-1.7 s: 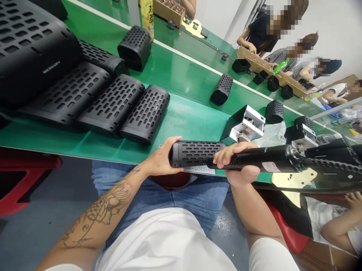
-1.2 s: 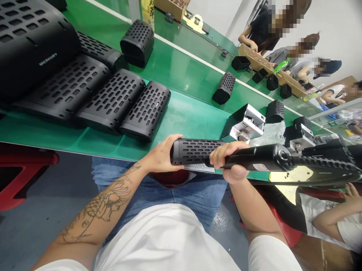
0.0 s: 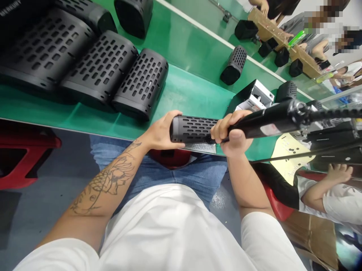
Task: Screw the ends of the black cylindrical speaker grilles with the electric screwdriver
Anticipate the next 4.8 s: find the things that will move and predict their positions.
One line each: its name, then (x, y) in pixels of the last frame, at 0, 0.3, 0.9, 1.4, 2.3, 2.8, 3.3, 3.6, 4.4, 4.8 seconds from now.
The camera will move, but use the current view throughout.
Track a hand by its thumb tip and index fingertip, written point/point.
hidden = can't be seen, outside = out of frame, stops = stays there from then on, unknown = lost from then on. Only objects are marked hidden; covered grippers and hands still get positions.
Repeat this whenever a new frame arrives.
black electric screwdriver: (263, 123) (261, 117) (262, 106) (254, 116) (307, 132) (234, 128) (230, 134) (219, 130) (292, 101) (294, 105)
black cylindrical speaker grille: (197, 129) (196, 130) (195, 127) (192, 132) (204, 131) (200, 130) (199, 130) (200, 131) (205, 140) (204, 135)
left hand: (182, 146)/(182, 115) (183, 145)/(180, 113) (185, 143)/(180, 110) (179, 145)/(179, 115) (186, 146)/(185, 116) (189, 147)/(188, 115) (190, 146)/(189, 116) (190, 147)/(189, 117) (198, 173)/(221, 172) (201, 147)/(213, 127)
right hand: (233, 130)/(231, 125) (229, 124)/(227, 117) (225, 112)/(227, 111) (249, 126)/(234, 114) (345, 155)/(297, 113) (224, 151)/(205, 127) (195, 152)/(194, 134) (193, 145)/(195, 135) (301, 88)/(289, 95) (293, 96)/(282, 102)

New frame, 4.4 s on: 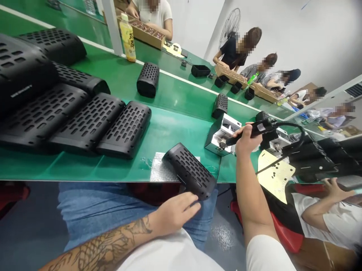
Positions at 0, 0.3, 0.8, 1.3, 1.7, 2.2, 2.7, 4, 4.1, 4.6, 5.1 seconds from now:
black electric screwdriver: (250, 132) (252, 135) (254, 163) (238, 161) (234, 160) (247, 131) (256, 158) (211, 154) (232, 145) (250, 134) (211, 168)
black cylindrical speaker grille: (189, 170) (189, 165) (181, 161) (180, 161) (180, 160) (181, 157) (178, 159) (175, 161) (177, 160) (182, 157) (174, 162)
left hand: (186, 207)/(206, 203) (187, 178)/(196, 156) (182, 174)/(190, 148) (183, 174)/(190, 149) (183, 174)/(190, 149) (182, 173)/(187, 148) (166, 175)/(162, 145) (166, 176)/(163, 149) (166, 176)/(162, 149) (170, 173)/(163, 144) (171, 177)/(167, 148)
right hand: (251, 123)/(248, 127) (247, 129)/(245, 132) (248, 171)/(236, 157) (221, 170)/(221, 165) (216, 173)/(216, 166) (245, 123)/(243, 129) (261, 165)/(239, 148) (198, 169)/(196, 158) (226, 151)/(215, 144) (244, 126)/(243, 131) (194, 186)/(188, 159)

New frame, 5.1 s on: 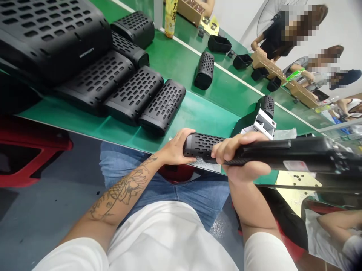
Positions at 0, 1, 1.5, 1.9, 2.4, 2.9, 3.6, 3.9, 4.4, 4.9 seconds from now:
black electric screwdriver: (283, 156) (228, 147) (286, 150) (315, 152) (295, 131) (319, 161) (291, 163) (288, 165) (315, 142) (311, 145)
black cylindrical speaker grille: (206, 146) (195, 148) (235, 97) (254, 78) (247, 92) stops
black cylindrical speaker grille: (204, 70) (204, 70) (204, 70) (204, 70) (232, 62) (218, 145) (212, 150) (210, 149) (211, 145) (212, 146)
left hand: (193, 159)/(196, 132) (193, 160)/(198, 134) (216, 120)/(203, 101) (239, 95)/(230, 82) (216, 85)/(200, 73) (187, 155)/(192, 129) (183, 160)/(192, 136) (183, 160)/(192, 136) (186, 159)/(192, 135) (187, 161)/(193, 134)
right hand: (262, 169)/(241, 143) (198, 160)/(203, 149) unknown

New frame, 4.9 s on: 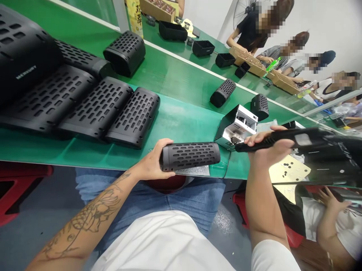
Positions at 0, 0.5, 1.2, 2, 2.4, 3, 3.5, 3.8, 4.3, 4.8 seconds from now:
black electric screwdriver: (286, 140) (244, 164) (236, 168) (283, 138) (241, 183) (203, 168) (203, 166) (290, 133) (268, 132) (275, 159)
black cylindrical speaker grille: (190, 155) (191, 156) (191, 157) (191, 154) (193, 154) (188, 155) (182, 154) (190, 158) (189, 152) (189, 151)
left hand: (172, 171)/(173, 142) (174, 173)/(175, 144) (174, 173)/(174, 145) (174, 170)/(174, 143) (177, 172)/(176, 144) (178, 173)/(178, 145) (180, 172)/(173, 144) (192, 210)/(203, 198) (187, 165)/(193, 139) (184, 165)/(194, 141)
right hand: (295, 140)/(270, 130) (239, 182)/(221, 160) (214, 188)/(209, 166) (292, 137)/(271, 130) (241, 222)/(209, 170) (179, 194)/(177, 168) (188, 193)/(184, 165) (298, 126)/(279, 121) (270, 126)/(260, 126) (271, 170)/(250, 152)

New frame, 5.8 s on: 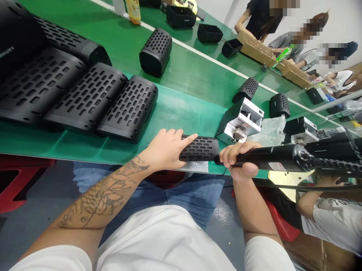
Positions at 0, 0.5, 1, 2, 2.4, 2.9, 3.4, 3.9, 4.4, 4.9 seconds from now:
black electric screwdriver: (266, 158) (272, 153) (292, 126) (247, 160) (236, 158) (228, 164) (277, 126) (269, 190) (188, 175) (185, 178)
left hand: (184, 160)/(194, 136) (183, 160)/(193, 136) (171, 154)/(169, 129) (172, 165)/(169, 133) (173, 166)/(169, 132) (172, 166)/(167, 133) (172, 166)/(168, 137) (174, 168)/(172, 137) (177, 169)/(174, 139) (179, 170)/(176, 139)
right hand: (249, 166)/(240, 155) (273, 159)/(252, 144) (296, 119)/(281, 118) (230, 171)/(222, 148) (212, 174)/(213, 157) (199, 182)/(201, 163) (272, 115)/(269, 122) (265, 226)/(228, 162) (151, 201)/(168, 167) (142, 201)/(171, 168)

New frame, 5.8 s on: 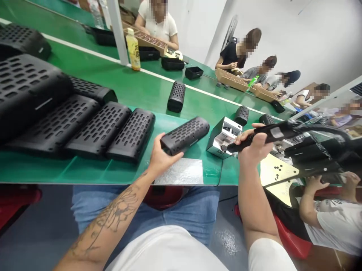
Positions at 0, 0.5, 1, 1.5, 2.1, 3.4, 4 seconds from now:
black electric screwdriver: (263, 136) (249, 137) (269, 146) (282, 178) (243, 159) (253, 138) (224, 164)
black cylindrical speaker grille: (185, 135) (203, 102) (206, 108) stops
black cylindrical speaker grille: (176, 96) (176, 96) (181, 101) (181, 166) stops
left hand: (181, 153)/(164, 134) (205, 115)/(195, 103) (185, 114)/(169, 101) (165, 179)/(168, 156) (167, 180)/(168, 156) (168, 180)/(167, 155) (170, 181)/(168, 155)
right hand: (265, 133)/(254, 128) (241, 135)/(240, 135) (263, 147)/(260, 138) (292, 189)/(264, 168) (233, 165)/(227, 160) (250, 133)/(245, 135) (215, 171)/(208, 163)

